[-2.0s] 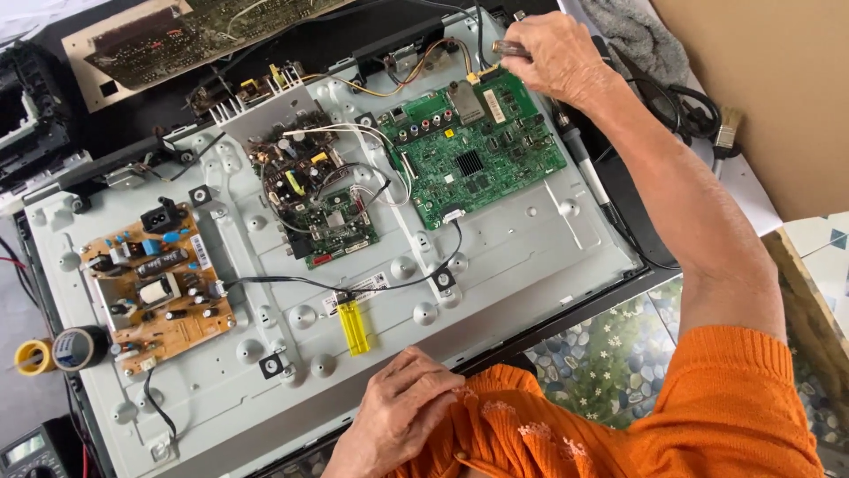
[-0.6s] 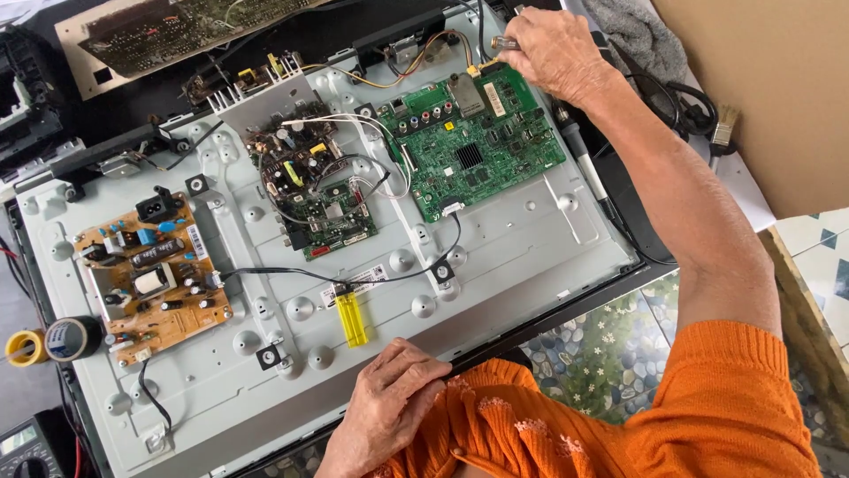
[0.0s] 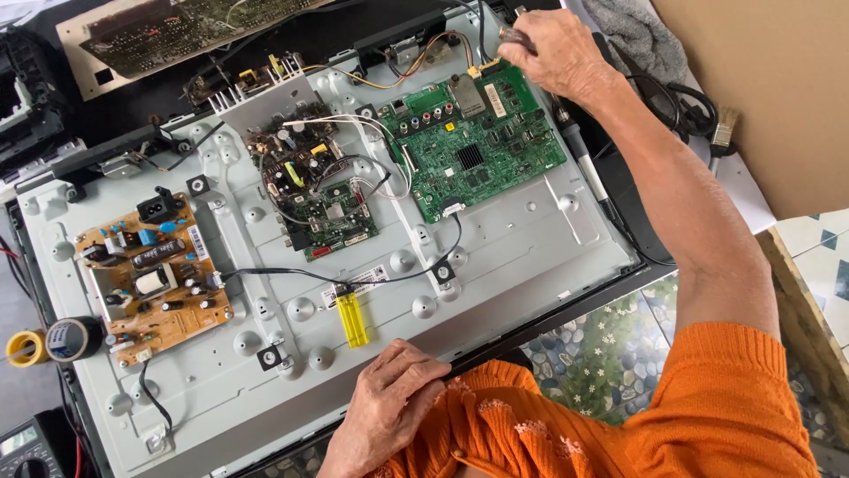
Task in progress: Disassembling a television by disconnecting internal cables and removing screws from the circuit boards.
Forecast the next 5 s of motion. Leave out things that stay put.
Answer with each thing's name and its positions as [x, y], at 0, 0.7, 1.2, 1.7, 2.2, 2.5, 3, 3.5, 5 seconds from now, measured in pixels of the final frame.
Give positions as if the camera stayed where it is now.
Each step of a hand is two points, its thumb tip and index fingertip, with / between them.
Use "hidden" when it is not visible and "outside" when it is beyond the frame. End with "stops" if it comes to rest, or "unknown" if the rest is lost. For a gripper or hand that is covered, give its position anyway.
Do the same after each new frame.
clear-handled tester screwdriver: [515, 40] [513, 45] [514, 45] outside [531, 2] [531, 2] [533, 0] stops
right hand: [506, 43]/[531, 50] [509, 51]/[515, 47] [511, 50]/[516, 46] outside outside outside outside outside outside

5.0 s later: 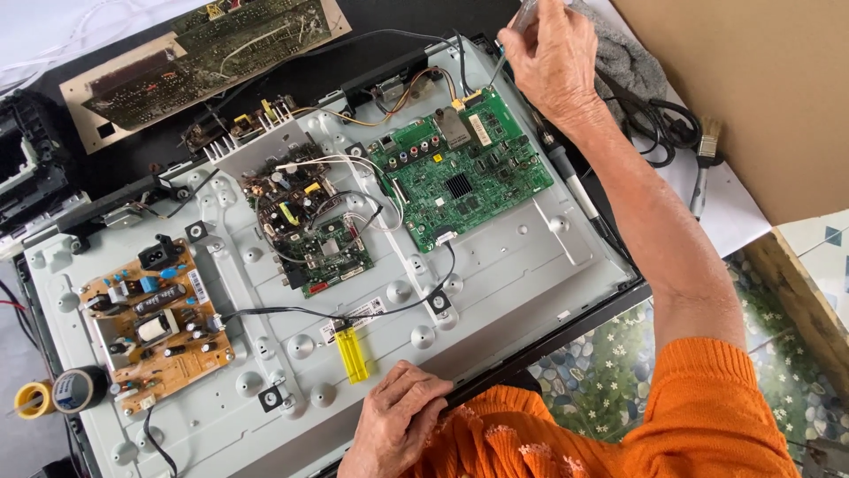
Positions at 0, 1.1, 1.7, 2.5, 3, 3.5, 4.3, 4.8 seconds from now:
clear-handled tester screwdriver: [513, 35] [507, 32] [491, 49] [510, 48] [511, 47] [511, 49] [501, 41] [504, 49]
right hand: [507, 32]/outside [491, 17]/outside [488, 10]/[485, 7] [484, 17]/[498, 2] [519, 16]/[508, 2] [535, 42]/outside [504, 33]/[507, 24] [507, 32]/[501, 23]

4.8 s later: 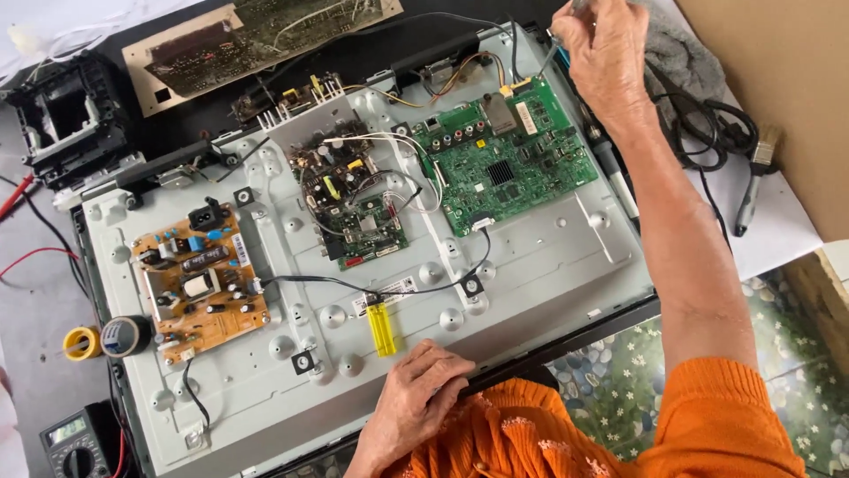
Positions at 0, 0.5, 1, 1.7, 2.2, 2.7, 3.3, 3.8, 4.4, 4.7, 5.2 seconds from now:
clear-handled tester screwdriver: [564, 33] [566, 52] [700, 250] [547, 206] [463, 142] [479, 135] [469, 143] [520, 135] [379, 169] [389, 146] [385, 163]
left hand: [467, 375]/[472, 363] [465, 376]/[472, 366] [463, 382]/[469, 371] [390, 352]/[400, 327] [384, 165]/[410, 131] [377, 152]/[403, 158] [405, 227]/[390, 204] [374, 184]/[373, 193] [336, 174]/[328, 155] [313, 203]/[322, 195] [344, 256]/[327, 217]
right hand: [568, 16]/[565, 5] [600, 28]/[587, 34] [730, 236]/[762, 240] [524, 213]/[534, 186] [454, 150]/[459, 138] [472, 139]/[482, 125] [460, 144]/[469, 133] [504, 131]/[498, 124] [377, 165]/[372, 163] [370, 147]/[372, 146] [379, 152]/[380, 150]

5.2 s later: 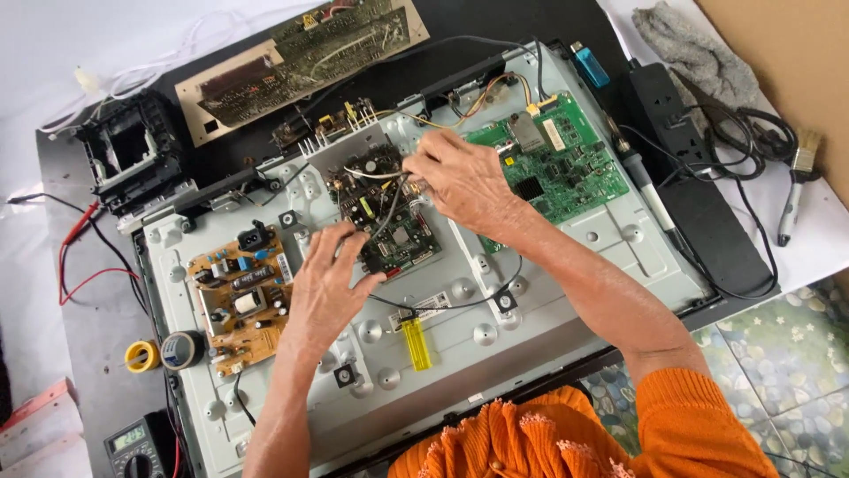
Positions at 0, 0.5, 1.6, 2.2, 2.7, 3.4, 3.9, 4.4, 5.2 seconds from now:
clear-handled tester screwdriver: [419, 185] [441, 176] [439, 168] [664, 282] [601, 289] [559, 207] [570, 183] [559, 191] [546, 184]
yellow lighter: [415, 341] [415, 341] [415, 341] [415, 341] [415, 338] [409, 335] [396, 354] [373, 363] [313, 297]
left hand: [381, 273]/[365, 236] [392, 274]/[366, 229] [267, 265]/[263, 253] [446, 356]/[411, 336] [424, 335]/[403, 323] [406, 348]/[401, 335] [399, 362]/[390, 350] [374, 373]/[366, 356] [318, 301]/[330, 294]
right hand: [414, 174]/[414, 172] [411, 189]/[420, 162] [424, 168]/[420, 142] [622, 305]/[628, 261] [632, 310]/[636, 301] [574, 223]/[581, 219] [585, 198]/[595, 196] [567, 207]/[576, 208] [524, 187]/[526, 183]

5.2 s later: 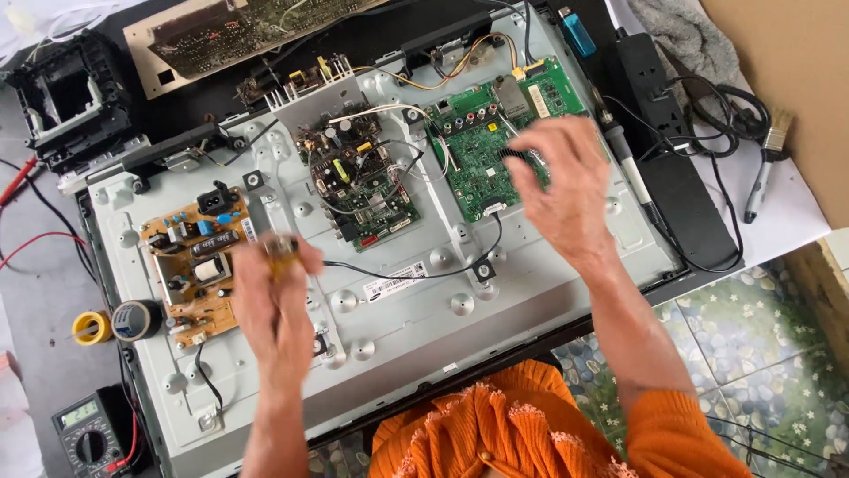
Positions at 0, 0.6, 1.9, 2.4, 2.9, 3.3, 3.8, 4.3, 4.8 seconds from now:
yellow lighter: [280, 259] [278, 156] [281, 154] [279, 156] [262, 152] [258, 158] [272, 174] [280, 178] [274, 180]
circuit board with aluminium heatsink: [317, 117] [318, 108] [318, 109] [318, 109] [315, 103] [307, 102] [293, 110] stops
left hand: [286, 263]/[299, 256] [283, 158]/[281, 169] [290, 154]/[289, 149] [288, 157]/[286, 149] [278, 157]/[272, 143] [261, 153]/[275, 194] [291, 172]/[282, 194] [291, 175]/[292, 187] [286, 174]/[280, 200]
right hand: [509, 150]/[511, 145] [365, 87]/[342, 57] [342, 130]/[351, 122] [342, 129]/[348, 110] [338, 106]/[330, 75] [328, 97]/[326, 66] [319, 106]/[309, 64] [321, 97]/[306, 68] [312, 99]/[305, 67]

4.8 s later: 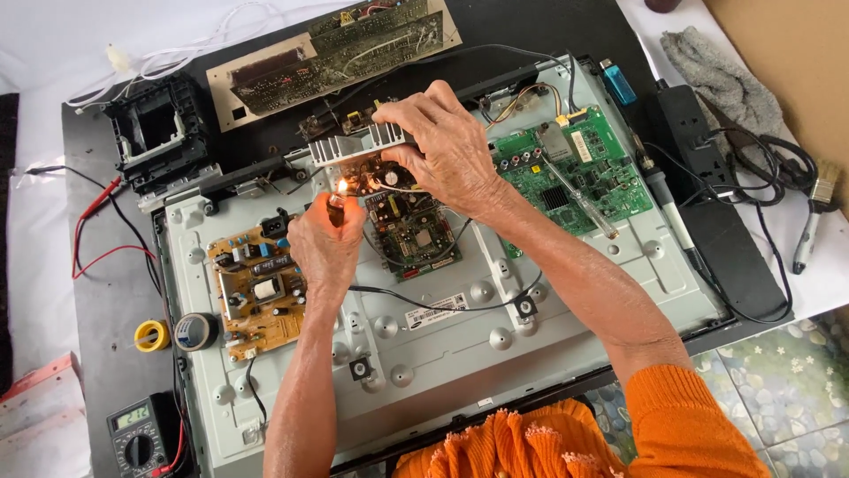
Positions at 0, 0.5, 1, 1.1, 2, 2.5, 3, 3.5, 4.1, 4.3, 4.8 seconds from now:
left hand: [346, 206]/[339, 229] [350, 204]/[343, 224] [348, 204]/[345, 225] [348, 204]/[344, 225] [369, 200]/[346, 224] [348, 197]/[335, 236] [344, 203]/[344, 228] [348, 210]/[344, 231] stops

